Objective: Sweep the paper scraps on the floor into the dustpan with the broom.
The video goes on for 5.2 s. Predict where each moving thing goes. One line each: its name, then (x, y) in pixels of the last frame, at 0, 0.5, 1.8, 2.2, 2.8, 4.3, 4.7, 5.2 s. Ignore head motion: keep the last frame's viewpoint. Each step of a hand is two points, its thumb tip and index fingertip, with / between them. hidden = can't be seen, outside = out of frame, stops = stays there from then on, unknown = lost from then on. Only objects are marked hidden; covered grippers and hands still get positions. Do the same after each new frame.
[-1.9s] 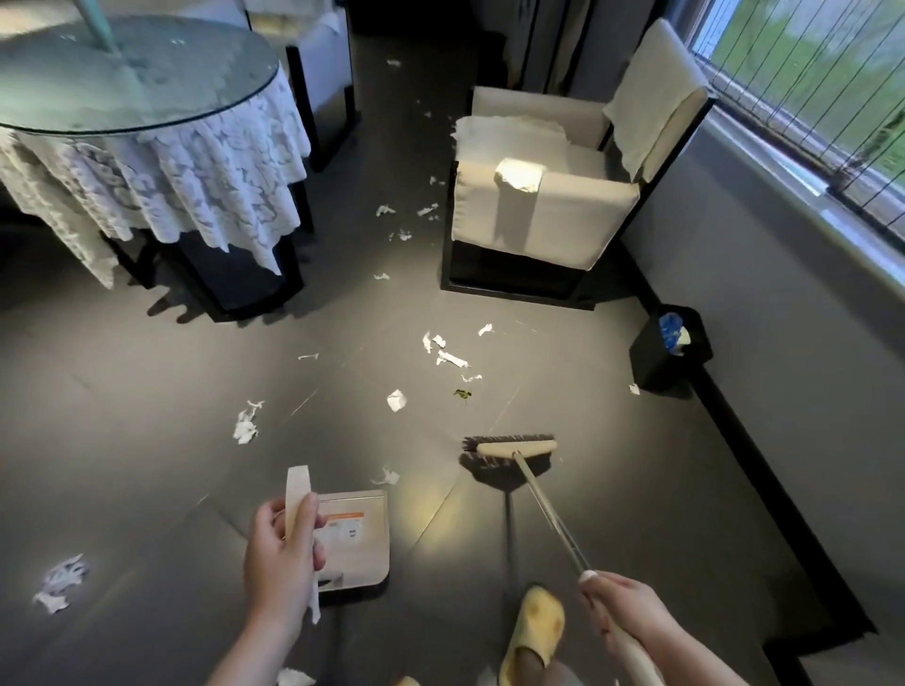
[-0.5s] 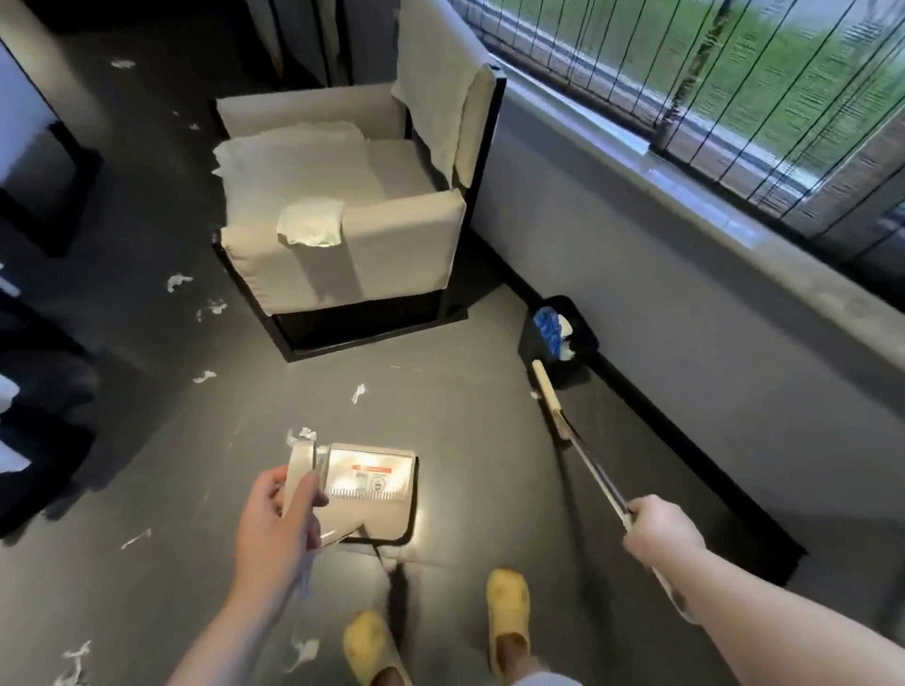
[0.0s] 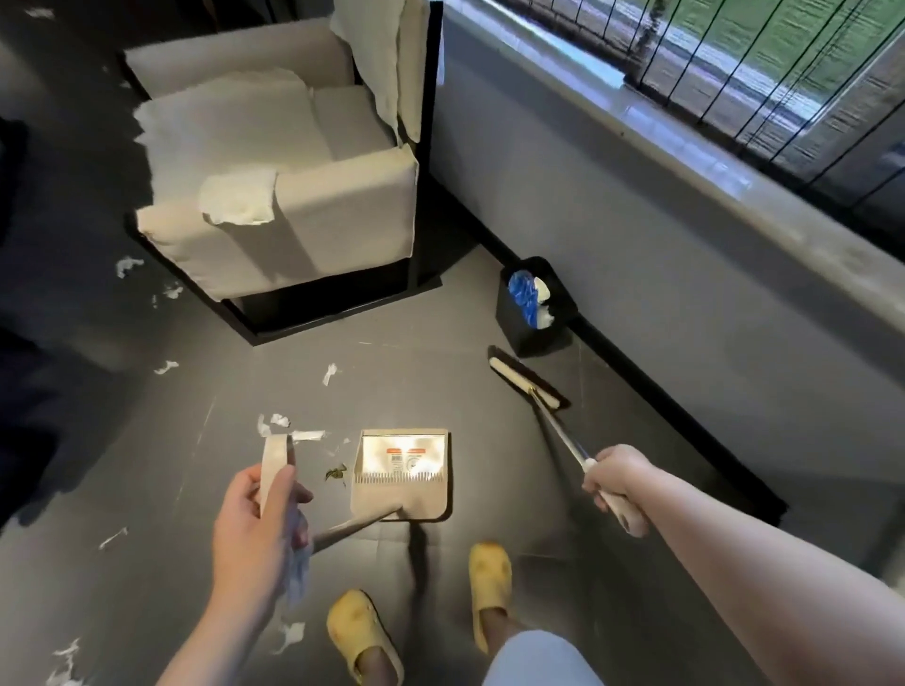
broom with metal handle: (560, 429) (561, 441) (406, 481) (295, 525) (304, 455) (284, 571) (379, 626) (396, 607)
beige long-handled dustpan: (400, 475) (413, 482) (184, 553) (76, 602) (124, 593) outside outside outside
left hand: (287, 464)/(298, 487) (324, 463)/(327, 473) (55, 573)/(60, 572) outside outside outside outside outside
right hand: (590, 489)/(592, 477) (583, 508)/(593, 484) (446, 586)/(452, 541) (342, 613)/(336, 588) (361, 505)/(351, 495) (379, 521)/(353, 530) (456, 600)/(441, 605) (449, 620)/(441, 609)

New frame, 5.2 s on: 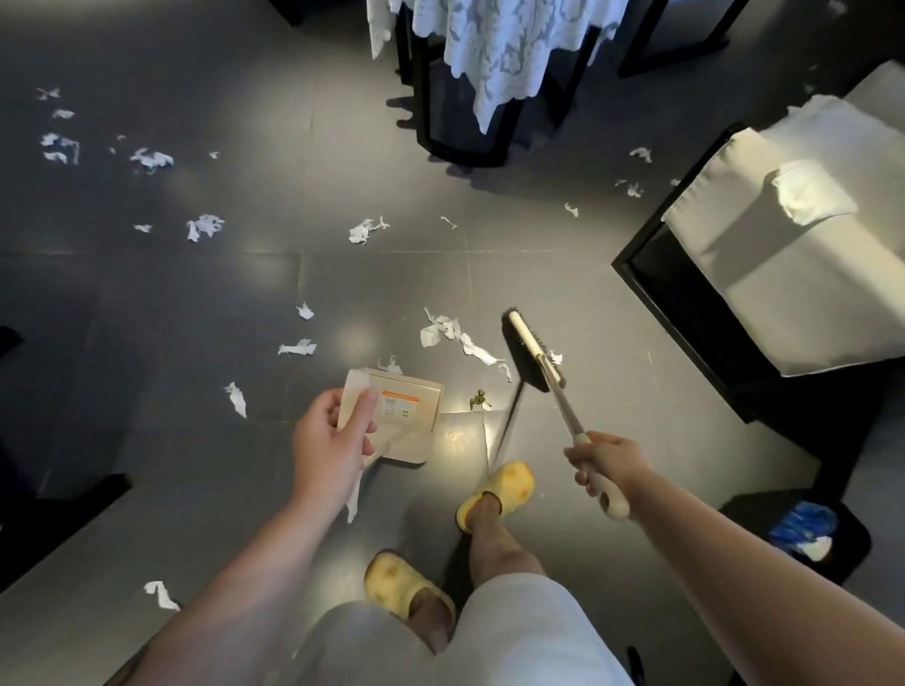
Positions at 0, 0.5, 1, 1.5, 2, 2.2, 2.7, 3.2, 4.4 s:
broom with metal handle: (563, 405) (564, 403) (516, 401) (569, 399) (550, 365) (521, 381) (500, 366) (421, 408) (305, 596)
beige long-handled dustpan: (399, 419) (378, 427) (351, 441) (399, 413) (438, 434) (434, 450) (381, 510) (267, 602) outside
crumpled white paper scrap: (430, 335) (430, 335) (398, 330) (302, 397) stops
left hand: (368, 389)/(366, 407) (325, 405)/(326, 426) (306, 417)/(308, 434) (335, 412)/(342, 435) (362, 431)/(377, 444) (344, 469)/(359, 481) (310, 564)/(339, 595) (176, 657)/(215, 680) outside
right hand: (565, 453)/(566, 446) (586, 473)/(590, 443) (557, 478)/(557, 451) (595, 460)/(592, 450) (596, 424)/(585, 406) (585, 419)/(576, 405) (555, 409)/(546, 400) (513, 464)/(492, 436) (397, 511)/(357, 513)

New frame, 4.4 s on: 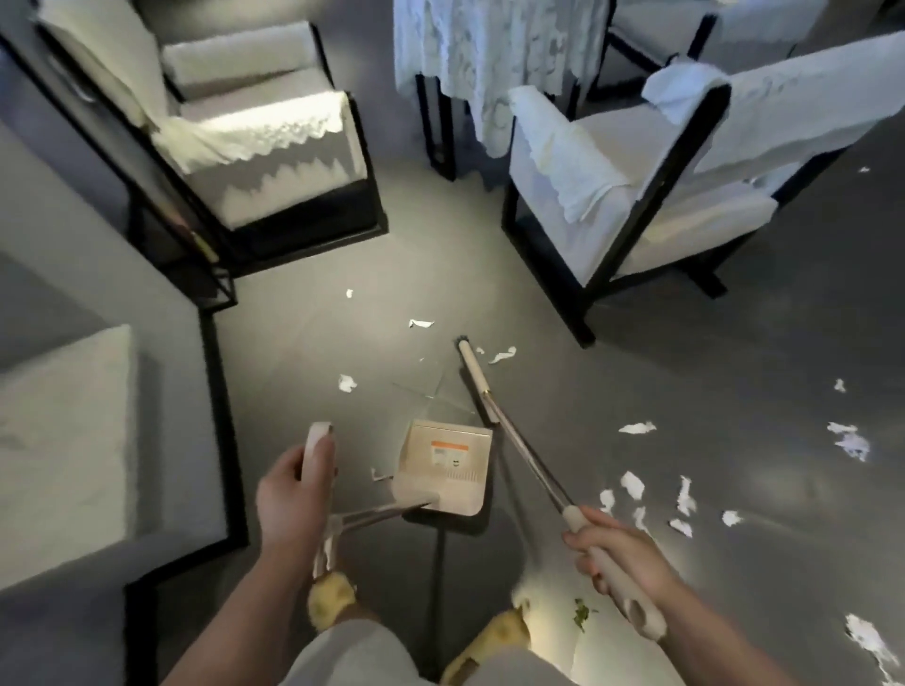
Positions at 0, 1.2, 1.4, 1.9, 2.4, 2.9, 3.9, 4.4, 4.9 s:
broom with metal handle: (526, 454) (310, 531) (331, 505) (414, 382) (251, 317) (267, 302) (285, 191) (235, 177) (219, 163)
beige long-handled dustpan: (443, 468) (151, 593) (194, 549) (260, 421) (201, 366) (157, 332) (224, 229) (187, 194) (156, 172)
small white paper wad: (346, 383) (346, 383) (346, 383) (346, 383) (346, 383) (250, 297) hidden hidden hidden
left hand: (326, 434)/(341, 462) (34, 590)/(60, 614) (67, 547)/(94, 576) (160, 422)/(184, 451) (112, 354)/(128, 373) (114, 313)/(124, 327) (143, 207)/(154, 222) (123, 185)/(132, 195) (130, 177)/(132, 181)
right hand: (566, 547)/(567, 510) (343, 611)/(372, 593) (373, 560)/(390, 555) (460, 431)/(469, 426) (283, 340)/(300, 347) (278, 331)/(293, 334) (304, 204)/(329, 228) (264, 196)/(258, 186) (240, 172)/(239, 172)

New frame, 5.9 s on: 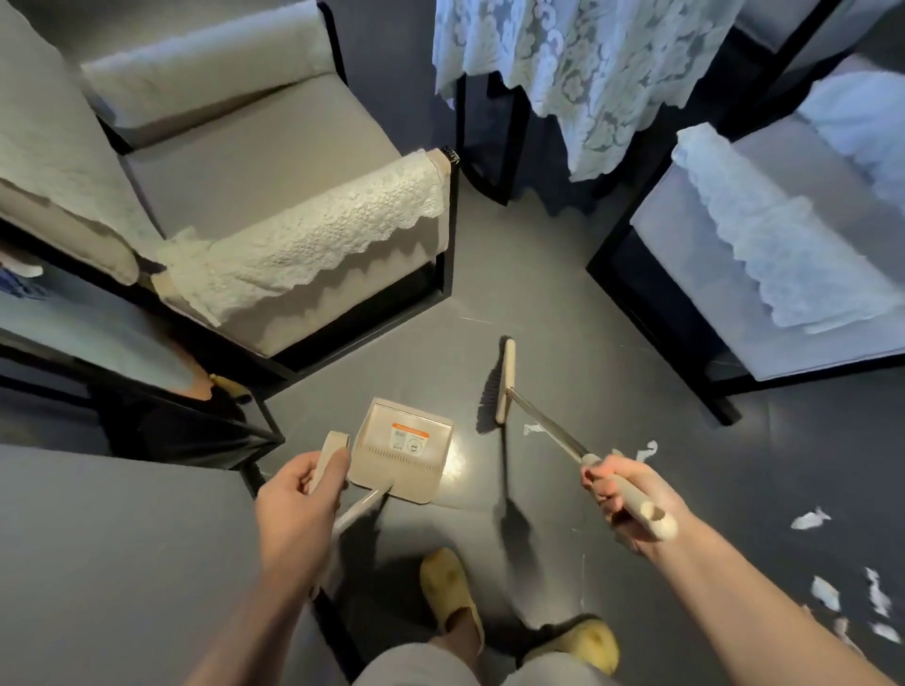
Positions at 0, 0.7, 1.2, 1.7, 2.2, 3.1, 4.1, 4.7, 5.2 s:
broom with metal handle: (549, 426) (732, 528) outside outside outside outside outside outside outside
beige long-handled dustpan: (400, 451) (572, 500) (776, 563) outside outside outside outside outside outside
curled white paper scrap: (646, 451) (646, 451) outside hidden hidden hidden hidden hidden hidden
thin white paper scrap: (534, 429) (757, 533) outside hidden hidden hidden hidden hidden hidden
torn white paper scrap: (877, 593) (877, 593) (877, 593) (877, 593) (877, 593) (877, 593) (877, 593) outside outside
left hand: (344, 448)/(353, 470) (519, 455)/(516, 495) (700, 490)/(673, 519) (868, 548)/(845, 578) outside outside outside outside outside
right hand: (580, 463)/(588, 471) (795, 603)/(789, 610) outside outside outside outside outside outside unknown

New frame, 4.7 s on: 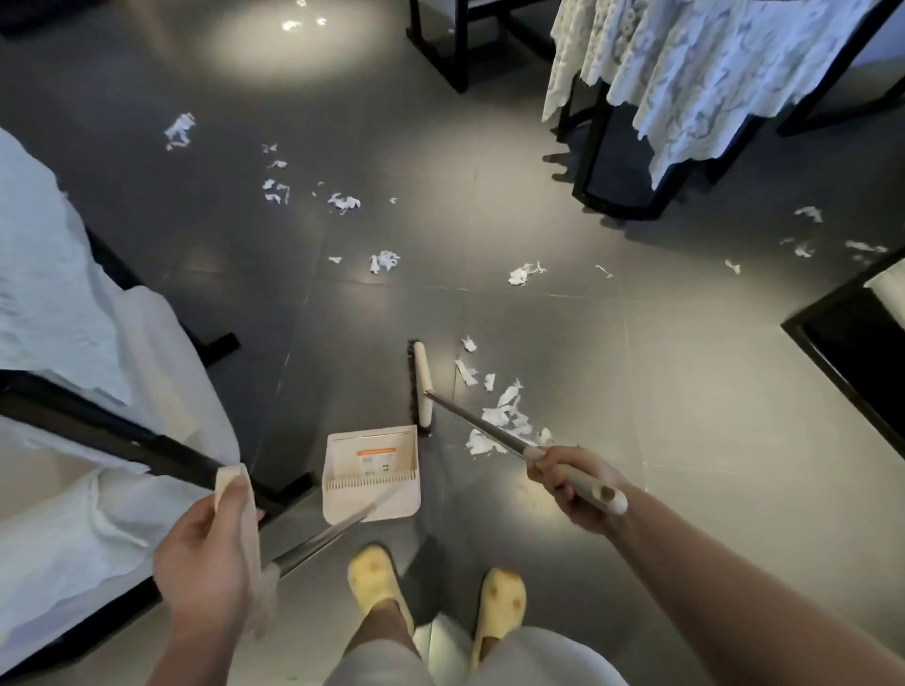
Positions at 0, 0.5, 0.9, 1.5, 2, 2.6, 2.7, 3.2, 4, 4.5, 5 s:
broom with metal handle: (477, 421) (523, 424) (559, 426) (563, 500) (642, 557) (772, 587) (805, 621) (695, 554) (545, 484) (548, 432) (492, 430)
beige long-handled dustpan: (372, 475) (347, 384) (384, 353) (446, 384) (484, 380) (554, 423) (569, 435) (588, 458) (378, 432) (367, 426) (397, 424)
green leafy scrap: (572, 453) (572, 453) (572, 453) (572, 453) (572, 453) (572, 453) (572, 453) (572, 453) (547, 431) hidden hidden
crumpled white paper scrap: (496, 417) (496, 417) (496, 417) (496, 417) (496, 417) (496, 417) (496, 417) (496, 417) (496, 417) (496, 417) (479, 429)
long white paper strip: (520, 441) (520, 441) (520, 441) (520, 441) (520, 441) (520, 441) (520, 441) (520, 441) (520, 441) (520, 441) (465, 409)
torn white paper scrap: (467, 372) (499, 381) (509, 384) (509, 384) (509, 384) (509, 384) (509, 384) (509, 384) (509, 384) (509, 384) hidden
left hand: (242, 474)/(261, 502) (269, 361)/(274, 382) (334, 325)/(325, 332) (381, 316)/(373, 342) (426, 322)/(418, 346) (491, 360)/(478, 382) (496, 362)/(483, 384) (479, 367)/(471, 386) (320, 408)/(316, 422) (348, 374)/(339, 397) (372, 360)/(361, 388)

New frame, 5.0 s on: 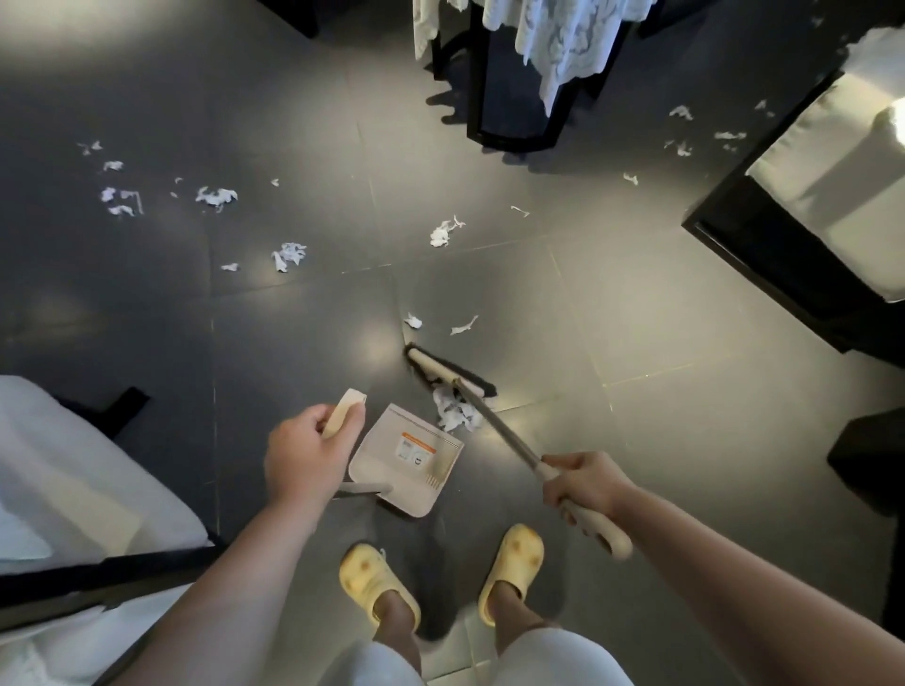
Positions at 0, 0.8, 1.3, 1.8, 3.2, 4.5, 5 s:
broom with metal handle: (499, 426) (530, 443) (433, 490) (438, 456) (483, 328) (447, 263) (438, 308)
beige long-handled dustpan: (406, 461) (379, 479) (319, 502) (313, 501) (350, 400) (369, 320) (355, 342)
green leafy scrap: hidden (411, 441) (382, 454) (377, 455) hidden hidden hidden
crumpled white paper scrap: (450, 405) (382, 443) (338, 464) (334, 460) (359, 385) (364, 331) (353, 346)
long white paper strip: (468, 416) (451, 457) (405, 478) (351, 489) (377, 388) (384, 317) (371, 335)
left hand: (356, 402)/(348, 434) (286, 443)/(271, 478) (266, 434)/(257, 463) (273, 428)/(267, 458) (283, 364)/(290, 395) (307, 261)/(315, 300) (286, 298)/(297, 342)
right hand: (549, 500)/(538, 467) (587, 542)/(575, 490) (471, 581)/(459, 557) (475, 550)/(471, 502) (525, 393)/(523, 359) (526, 301)/(503, 290) (527, 332)/(503, 334)

